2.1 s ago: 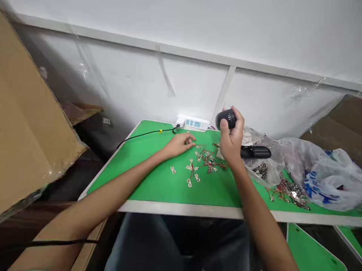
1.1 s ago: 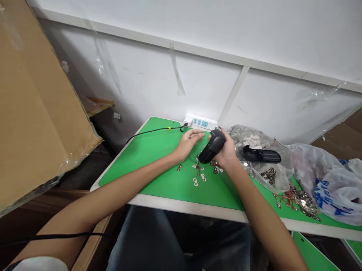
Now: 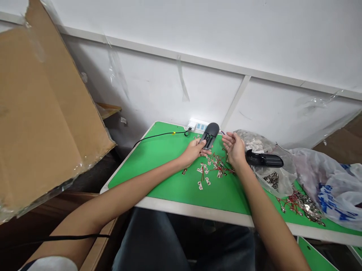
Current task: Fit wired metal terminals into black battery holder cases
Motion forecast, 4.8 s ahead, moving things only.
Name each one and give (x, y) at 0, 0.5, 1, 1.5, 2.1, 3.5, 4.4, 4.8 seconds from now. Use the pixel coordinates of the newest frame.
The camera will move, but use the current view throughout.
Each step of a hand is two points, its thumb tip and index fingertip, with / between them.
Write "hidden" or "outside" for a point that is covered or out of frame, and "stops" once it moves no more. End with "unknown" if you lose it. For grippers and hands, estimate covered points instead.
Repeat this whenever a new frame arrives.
black battery holder case: (210, 135) (208, 135) (206, 133) (205, 132) (202, 130) (199, 129) (201, 131) (202, 131)
left hand: (208, 140)/(208, 143) (203, 135)/(205, 140) (204, 136)/(204, 139) (206, 138)/(204, 136) (206, 142)/(202, 135) (209, 146)/(205, 137) (211, 148)/(207, 136) (210, 149)/(207, 138)
right hand: (234, 132)/(229, 134) (217, 135)/(210, 135) (213, 138)/(207, 141) (213, 140)/(215, 139) (211, 139)/(212, 141) (210, 144)/(210, 149) stops

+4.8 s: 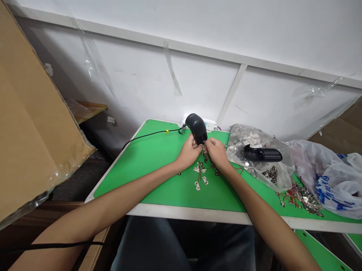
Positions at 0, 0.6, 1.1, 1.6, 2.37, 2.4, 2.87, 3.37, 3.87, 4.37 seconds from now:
black battery holder case: (196, 128) (196, 130) (196, 130) (195, 130) (195, 135) (195, 135) (195, 136) (196, 133) (198, 137) (201, 138)
metal terminal with black wire: (204, 145) (205, 145) (206, 145) (206, 145) (208, 133) (208, 133) (203, 136) (201, 135) (202, 136) (202, 138)
left hand: (206, 147)/(203, 135) (208, 147)/(203, 138) (210, 148)/(206, 139) (208, 147)/(205, 138) (196, 131)/(202, 135) (196, 130)/(202, 135) (198, 129)/(199, 135) (197, 131)/(200, 141) (195, 132)/(201, 146) (200, 133)/(201, 151)
right hand: (206, 142)/(205, 148) (207, 141)/(206, 148) (208, 141)/(207, 146) (208, 141)/(207, 146) (210, 134)/(209, 138) (210, 134)/(208, 138) (203, 137)/(202, 141) (203, 138)/(200, 141) (205, 141)/(204, 144) (204, 142)/(203, 146)

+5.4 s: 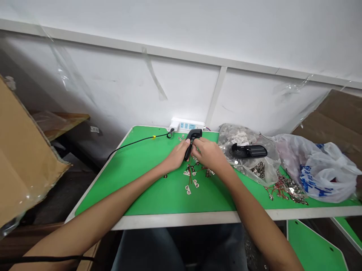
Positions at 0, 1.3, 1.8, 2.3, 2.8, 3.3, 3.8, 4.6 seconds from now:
metal terminal with red wire: hidden (196, 183) (196, 183) (196, 183) (195, 177) (199, 156) (193, 144) (190, 143)
left hand: (190, 139)/(192, 151) (193, 140)/(195, 143) (188, 137)/(190, 142) (186, 134)/(190, 138) (185, 134)/(188, 139) (184, 134)/(188, 139) (187, 138)/(191, 142) (188, 140)/(189, 143)
right hand: (195, 147)/(196, 150) (193, 147)/(190, 146) (193, 150)/(189, 146) (204, 179)/(202, 179) (204, 178)/(206, 180) (202, 158)/(199, 156) (194, 140)/(195, 140) (190, 144)/(192, 143)

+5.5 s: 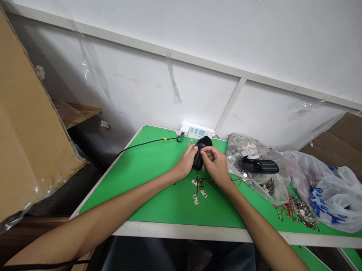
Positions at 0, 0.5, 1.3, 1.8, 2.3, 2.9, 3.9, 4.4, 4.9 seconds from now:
black battery holder case: (201, 151) (200, 152) (200, 151) (204, 155) stops
left hand: (200, 146)/(200, 147) (201, 148)/(200, 148) (200, 148)/(200, 150) (204, 156)/(206, 152) (202, 156)/(203, 160) (201, 157)/(199, 160) (201, 157)/(203, 158) (203, 154)/(207, 152) (203, 151)/(205, 148)
right hand: (202, 152)/(201, 151) (201, 152)/(200, 152) (209, 150)/(214, 139) (204, 154)/(209, 143) (205, 157)/(208, 145) (205, 157)/(207, 149) (202, 158)/(208, 148) (204, 158)/(209, 145) (203, 158)/(209, 144)

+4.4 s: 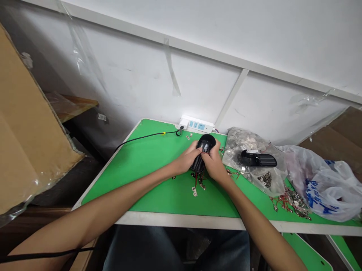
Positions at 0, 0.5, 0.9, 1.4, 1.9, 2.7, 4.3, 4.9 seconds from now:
left hand: (202, 147)/(206, 145) (203, 144)/(205, 141) (203, 145)/(205, 140) (204, 145)/(206, 139) (202, 144)/(207, 143) (200, 144)/(204, 146) (200, 142)/(204, 145) (199, 139)/(203, 138)

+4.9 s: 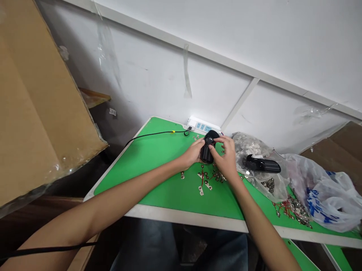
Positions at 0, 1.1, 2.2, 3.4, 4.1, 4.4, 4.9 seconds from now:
black battery holder case: (209, 147) (216, 146) (217, 149) (213, 148) (213, 151) (211, 148) (206, 148)
left hand: (207, 140)/(210, 140) (214, 156)/(212, 140) (217, 158)/(220, 139) (210, 157)/(220, 138) (212, 160)/(219, 146) (211, 158)/(213, 147) (208, 155)/(210, 144)
right hand: (212, 147)/(214, 141) (218, 147)/(217, 144) (220, 145)/(218, 146) (218, 144)/(218, 147) (215, 148)/(214, 149) (214, 145)/(214, 149) (213, 147)/(210, 145)

